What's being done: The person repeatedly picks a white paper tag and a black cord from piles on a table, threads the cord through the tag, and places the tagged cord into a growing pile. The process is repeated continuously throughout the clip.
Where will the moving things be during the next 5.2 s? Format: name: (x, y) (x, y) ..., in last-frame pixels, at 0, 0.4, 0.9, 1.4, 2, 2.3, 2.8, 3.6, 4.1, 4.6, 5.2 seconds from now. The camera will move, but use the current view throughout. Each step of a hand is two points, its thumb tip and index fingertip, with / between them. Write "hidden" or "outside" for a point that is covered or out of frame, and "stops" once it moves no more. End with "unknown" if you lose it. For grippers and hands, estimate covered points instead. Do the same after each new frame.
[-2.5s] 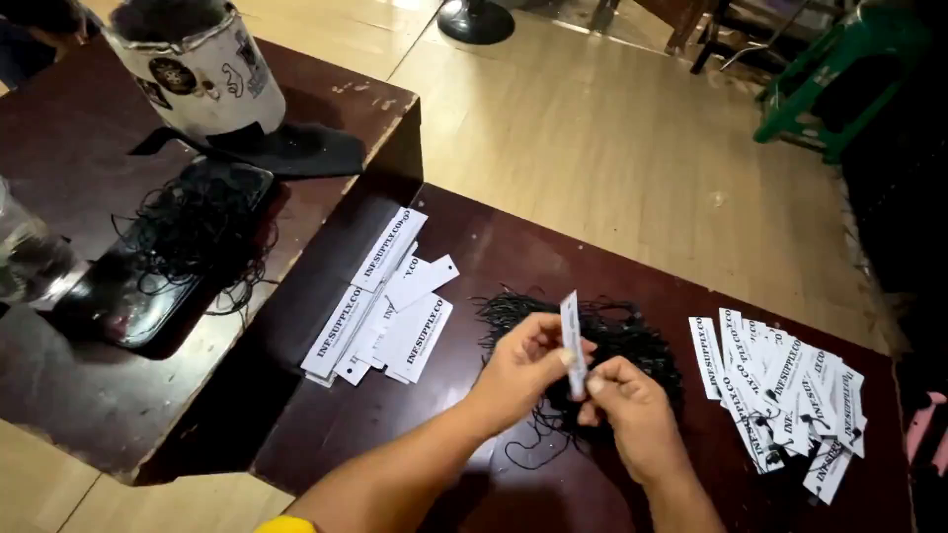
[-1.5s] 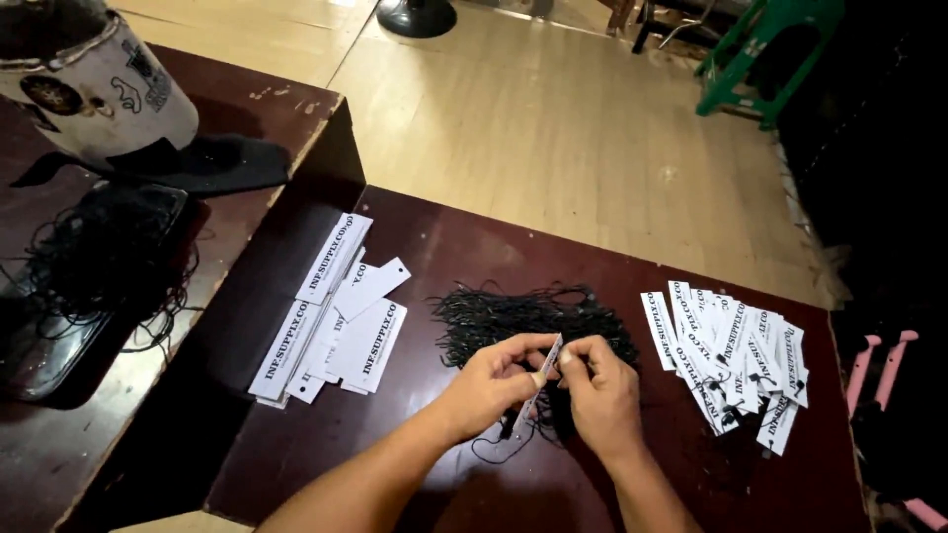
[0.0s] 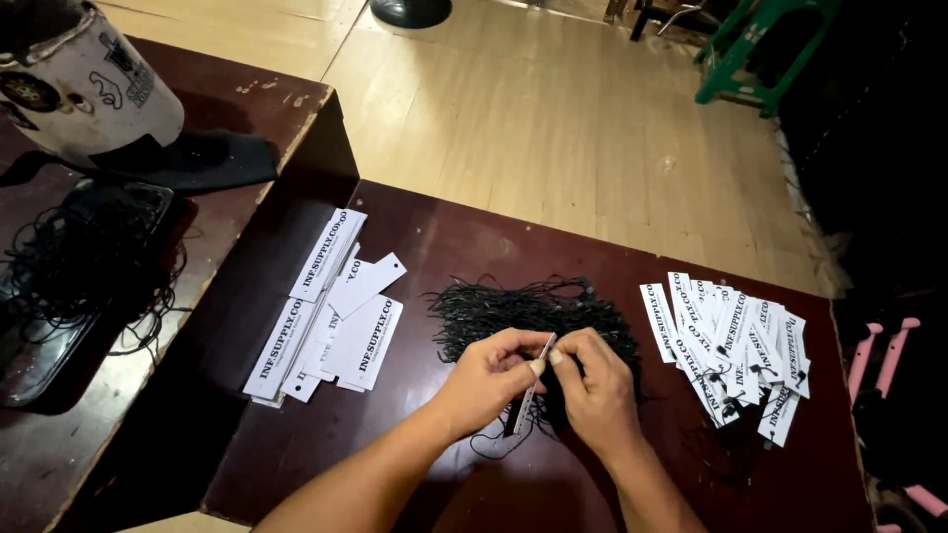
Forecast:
white paper tag: (533, 379) (533, 381) (533, 385) (531, 385) (533, 383) (533, 383) (533, 383) (530, 385) (523, 403) (537, 405) (531, 409)
left hand: (544, 363)/(553, 342) (543, 364)/(553, 345) (544, 371)/(557, 348) (541, 374)/(557, 352) (538, 377)/(557, 354) (537, 376)/(555, 354) (536, 376)/(557, 354) (537, 371)/(556, 352) (538, 361)/(533, 368) stops

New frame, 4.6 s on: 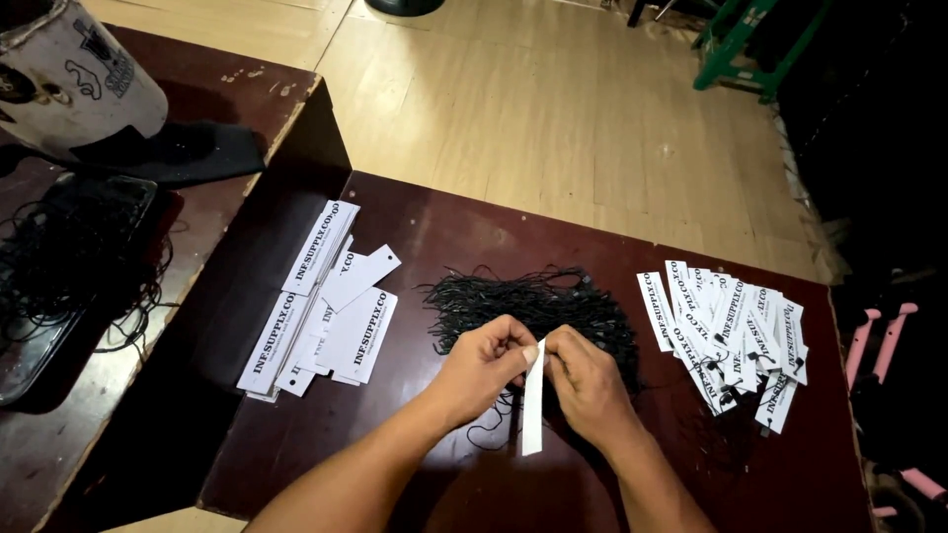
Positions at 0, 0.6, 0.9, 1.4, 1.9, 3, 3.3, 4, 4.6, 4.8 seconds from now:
white paper tag: (533, 397) (527, 401) (525, 401) (513, 397) (517, 357) (586, 308) (598, 302) (632, 289) (657, 285) (694, 286)
thin black cord: (544, 367) (539, 367) (537, 366) (535, 357) (526, 364) (546, 342) (540, 333) (567, 343) (615, 349) (645, 352)
left hand: (534, 351)/(532, 356) (533, 350)/(525, 357) (531, 352)/(523, 358) (525, 347)/(519, 357) (515, 328)/(509, 342) (519, 341)/(508, 349) (496, 330)/(487, 334) (526, 354)/(508, 359) (544, 386)/(547, 377) (542, 384)/(548, 377)
right hand: (552, 353)/(549, 365) (543, 353)/(547, 365) (542, 356)/(543, 365) (525, 376)/(537, 353) (534, 361)/(534, 365) (581, 331)/(577, 341) (590, 326)/(585, 338) (619, 317)/(613, 324) (641, 318)/(634, 327) (674, 322)/(672, 324)

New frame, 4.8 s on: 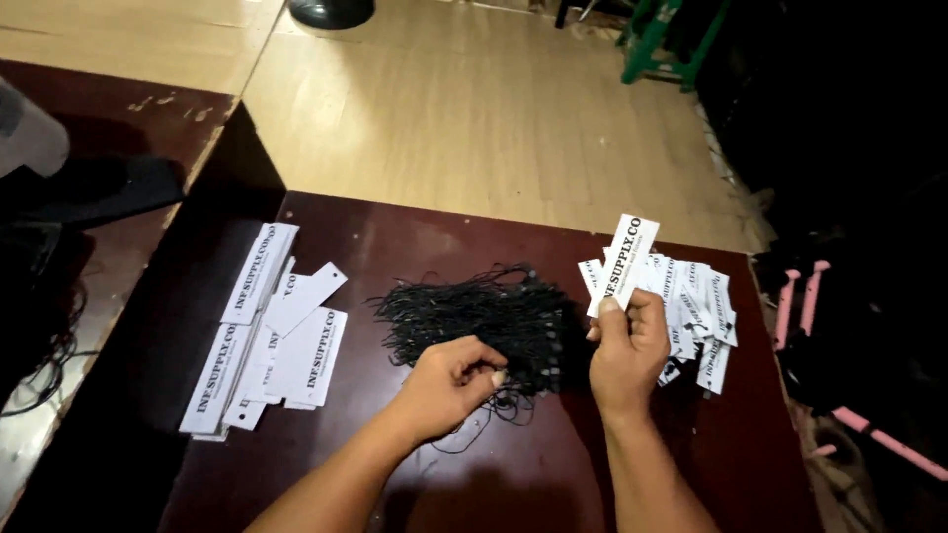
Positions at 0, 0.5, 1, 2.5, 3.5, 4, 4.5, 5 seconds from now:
white paper tag: (622, 266) (671, 285) (683, 301) stops
thin black cord: (590, 335) (644, 340) (658, 339) hidden hidden hidden hidden hidden
thin black cord: hidden hidden hidden (502, 363) (490, 367) (508, 385) (514, 381) (522, 341)
left hand: (498, 378)/(503, 371) (509, 407)/(522, 393) (506, 400)/(519, 385) (472, 344)/(477, 335) (475, 345)/(481, 343) (509, 384)/(508, 368) (510, 391)/(514, 376) (481, 350)/(486, 346)
right hand: (612, 302)/(611, 305) (659, 317)/(664, 324) (687, 328)/(697, 323) (530, 376)/(522, 379) (506, 399)/(514, 402) (514, 374)/(519, 388) (524, 364)/(530, 378) (564, 332)/(568, 343)

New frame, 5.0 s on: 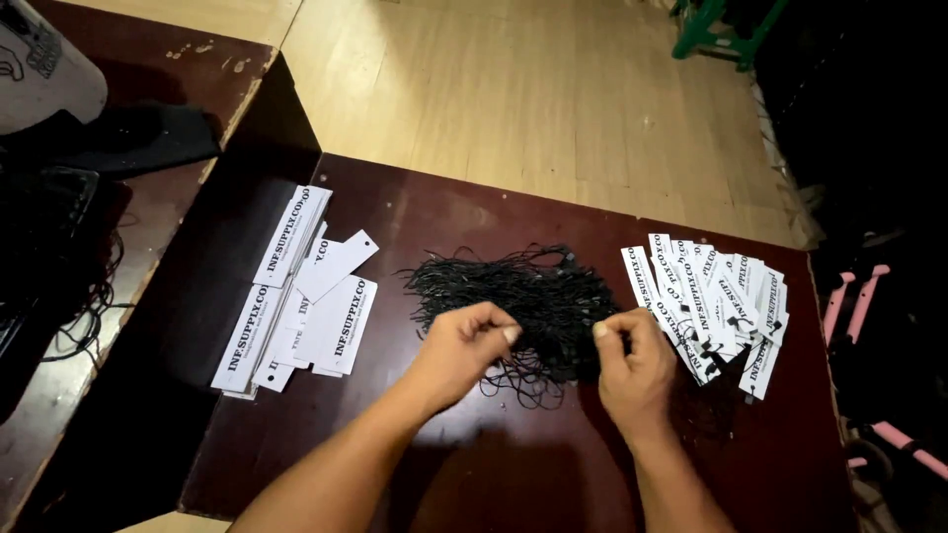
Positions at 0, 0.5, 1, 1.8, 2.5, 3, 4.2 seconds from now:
thin black cord: (558, 329) (541, 338) (533, 347) (552, 322) (540, 364) stops
left hand: (515, 335)/(520, 331) (519, 337)/(523, 332) (527, 339)/(529, 331) (514, 324)/(503, 336) (539, 360)/(510, 375) (528, 348)/(516, 355) (396, 272)/(371, 269)
right hand: (604, 323)/(607, 335) (565, 346)/(559, 322) (548, 354)/(538, 352) (593, 329)/(587, 317) (537, 362)/(540, 364) stops

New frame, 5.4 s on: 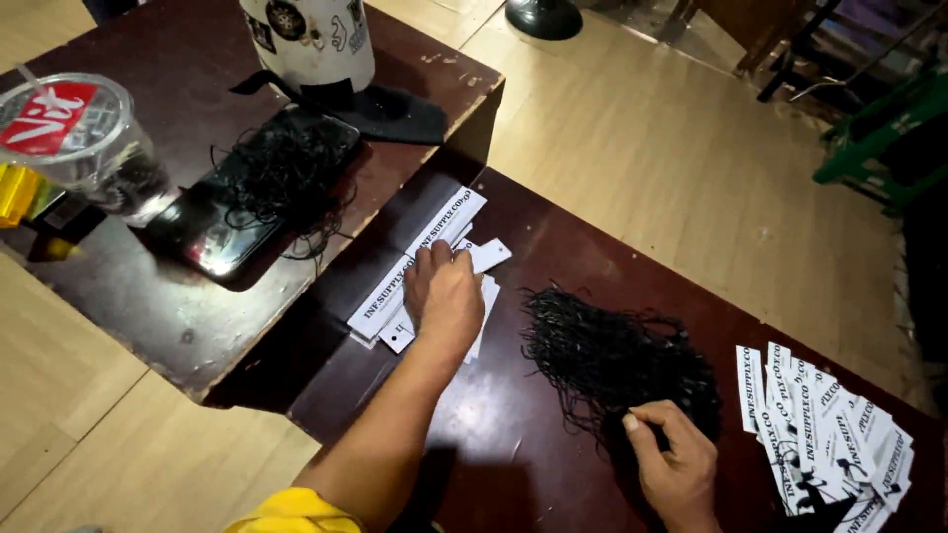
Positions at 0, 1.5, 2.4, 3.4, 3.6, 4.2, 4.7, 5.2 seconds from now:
white paper tag: (477, 259) (620, 424) (624, 421) (617, 422) (617, 417) (618, 420) (626, 420) (627, 432)
thin black cord: (625, 419) (644, 419) (645, 421) (680, 434) (675, 431) (660, 423) (650, 417) (648, 423)
left hand: (475, 278)/(465, 271) (625, 407)/(617, 416) (640, 416)/(652, 403) (635, 413)/(644, 402) (632, 410)/(641, 397) (637, 415)/(647, 395) (640, 422)/(654, 401) (640, 429)/(655, 407)
right hand: (632, 417)/(630, 423) (652, 414)/(650, 414) (656, 407)/(654, 411) (698, 446)/(692, 456) outside outside (664, 407)/(660, 410) (658, 410)/(657, 410)

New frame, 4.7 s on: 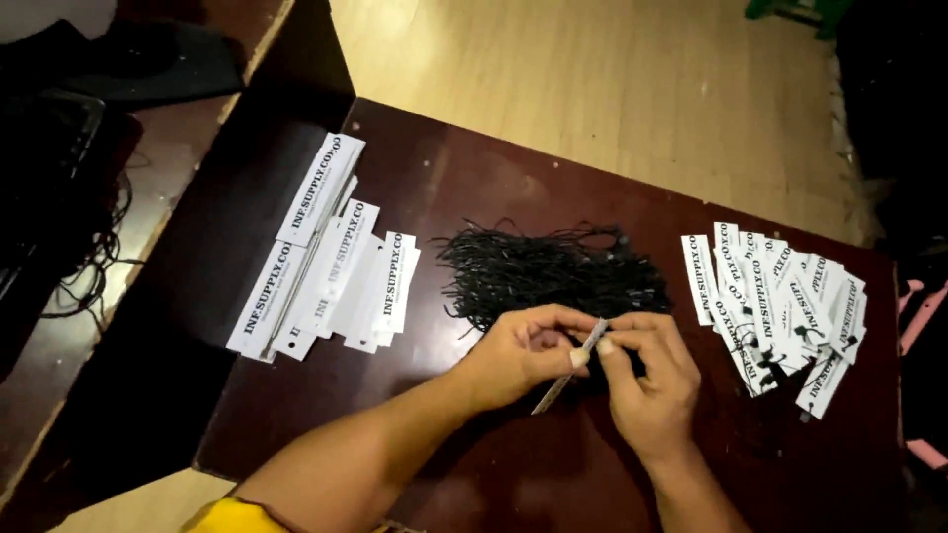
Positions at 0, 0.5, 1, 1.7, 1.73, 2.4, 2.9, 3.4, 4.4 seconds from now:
white paper tag: (570, 366) (574, 377) (561, 380) (548, 392) (548, 392) (546, 400) (553, 406) (553, 402) (628, 306)
thin black cord: (597, 352) (596, 358) (588, 359) (588, 366) (588, 366) (590, 364) (588, 358) (582, 353) (574, 339)
left hand: (587, 360)/(600, 331) (589, 366)/(603, 336) (582, 343)/(589, 343) (588, 353)/(585, 364) (589, 355)/(586, 365) (586, 356)/(587, 360) (582, 353)/(575, 359) (571, 342)/(566, 355) (545, 304)/(539, 317)
right hand: (609, 338)/(606, 342) (604, 341)/(603, 342) (596, 345)/(594, 347) (586, 363)/(597, 369) (586, 364)/(596, 370) (580, 366)/(596, 376) (579, 369)/(592, 372) (578, 371)/(589, 348) (614, 341)/(621, 340)

